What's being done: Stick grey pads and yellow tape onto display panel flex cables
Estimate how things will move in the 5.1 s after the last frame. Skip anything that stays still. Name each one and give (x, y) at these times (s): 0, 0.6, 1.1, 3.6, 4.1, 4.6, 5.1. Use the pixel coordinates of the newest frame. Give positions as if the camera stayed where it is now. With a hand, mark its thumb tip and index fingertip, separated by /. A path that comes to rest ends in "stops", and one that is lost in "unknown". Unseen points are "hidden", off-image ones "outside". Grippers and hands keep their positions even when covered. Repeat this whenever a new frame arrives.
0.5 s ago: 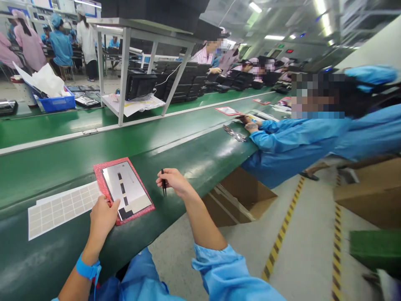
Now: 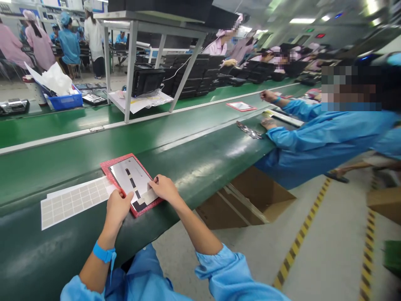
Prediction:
black tweezers: (155, 181) (159, 182) hidden (117, 212) (95, 219) (108, 198) (118, 183)
silver display panel with flex cable: (133, 183) (136, 182) (138, 207) (94, 242) (52, 247) (17, 262) (10, 245)
pink bubble-wrap sleeve: (131, 185) (134, 184) (139, 214) (98, 226) (58, 234) (23, 258) (15, 239)
left hand: (134, 192)/(128, 194) (139, 187)/(134, 182) (131, 219)/(127, 199) (56, 299)/(60, 265) outside/(11, 283) outside unknown
right hand: (151, 183)/(154, 185) (150, 183)/(156, 187) (151, 181)/(155, 192) (98, 200)/(109, 199) (68, 217)/(78, 212) unknown

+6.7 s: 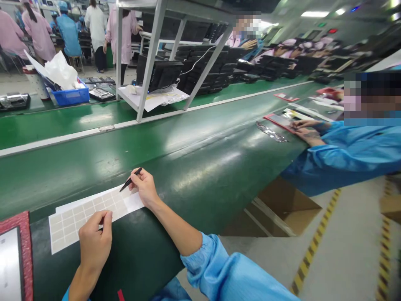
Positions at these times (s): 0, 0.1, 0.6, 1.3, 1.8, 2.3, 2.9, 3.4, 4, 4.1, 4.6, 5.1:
black tweezers: (130, 180) (131, 179) (129, 181) (131, 179) (131, 185) (138, 187) (139, 187) (124, 190) (122, 188) (123, 186) (130, 180) (137, 179)
left hand: (110, 213)/(113, 219) (110, 214)/(112, 223) (108, 215)/(110, 222) (110, 214)/(111, 218) (120, 219)/(118, 208) (115, 215)/(116, 208) (123, 213)/(122, 208) (114, 209)/(117, 213) (115, 207)/(115, 208) (114, 207)/(114, 209) (113, 211)/(111, 219) (114, 213)/(112, 223)
right hand: (129, 174)/(132, 176) (131, 174)/(133, 175) (128, 175)/(131, 177) (129, 173)/(131, 174) (129, 181)/(134, 181) (134, 185)/(140, 181) (130, 186)/(138, 182) (121, 187)/(122, 186) (120, 185)/(118, 184) (120, 184)/(119, 183) (126, 178)/(127, 178) (133, 176)/(133, 178)

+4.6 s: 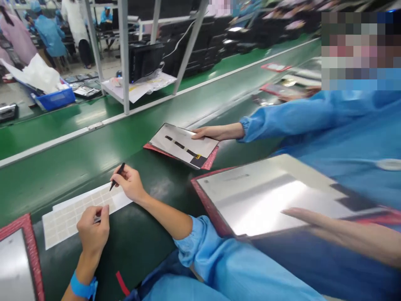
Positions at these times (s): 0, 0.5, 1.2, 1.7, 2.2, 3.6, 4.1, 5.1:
black tweezers: (117, 176) (124, 174) (157, 196) (207, 230) (216, 223) (141, 169) (141, 173) (194, 178)
silver display panel with flex cable: (184, 145) (184, 145) (184, 145) (184, 145) (184, 145) (184, 145) (184, 145) (171, 159)
small black tweezer cap: (98, 219) (100, 223) (103, 218) (124, 210) (128, 214) hidden hidden hidden
left hand: (106, 206)/(106, 214) (107, 208)/(106, 217) (110, 208)/(112, 210) (131, 204)/(133, 206) (134, 206)/(136, 209) (137, 209)/(139, 212) stops
right hand: (112, 175)/(115, 175) (119, 172)/(121, 173) (149, 199)/(148, 200) (198, 233)/(197, 231) (206, 226)/(207, 223) (136, 167)/(136, 167) (139, 169)/(140, 171) (188, 177)/(188, 180)

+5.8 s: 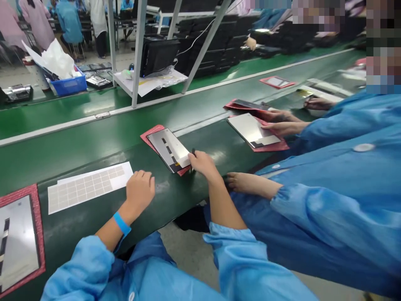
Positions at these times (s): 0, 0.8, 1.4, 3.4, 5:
black tweezers: (192, 161) (197, 161) (196, 167) hidden (191, 177)
silver display panel with flex cable: (170, 150) (171, 153) (167, 153) (144, 160) (162, 175)
pink bubble-wrap sleeve: (166, 150) (166, 150) (166, 150) hidden (167, 188)
left hand: (150, 180)/(150, 182) (165, 156)/(162, 158) (155, 155)/(155, 158) (133, 175)/(123, 174) (150, 193)/(141, 191)

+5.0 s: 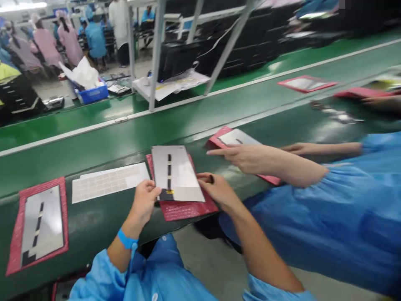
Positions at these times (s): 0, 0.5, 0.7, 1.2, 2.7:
black tweezers: (211, 179) (225, 200) (235, 215) (164, 187) (151, 160)
silver display panel with flex cable: (177, 173) (177, 181) (176, 180) (170, 180) (170, 180)
small black tweezer cap: hidden hidden hidden (153, 204) (139, 176)
left hand: (164, 189)/(154, 188) (167, 199)/(163, 198) (169, 204)/(171, 205) (153, 204)/(158, 211) (145, 181)/(143, 174)
right hand: (195, 181)/(194, 178) (214, 192)/(221, 198) (220, 200)/(230, 219) (156, 185)/(158, 191) (147, 167)/(149, 164)

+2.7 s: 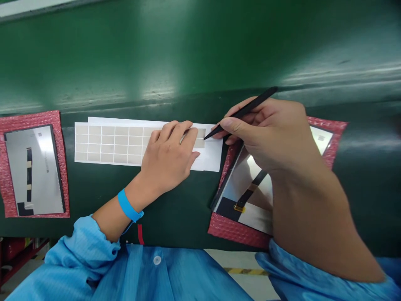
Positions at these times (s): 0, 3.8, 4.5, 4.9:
black tweezers: (241, 113) hidden (358, 186) (381, 186)
small grey pad: (199, 143) hidden (272, 203) (268, 201)
small black tweezer cap: (184, 136) (251, 197) (255, 196) (256, 196)
left hand: (194, 151)/(195, 135) (258, 195)/(268, 195) (252, 202)/(270, 194) (253, 202)/(269, 194)

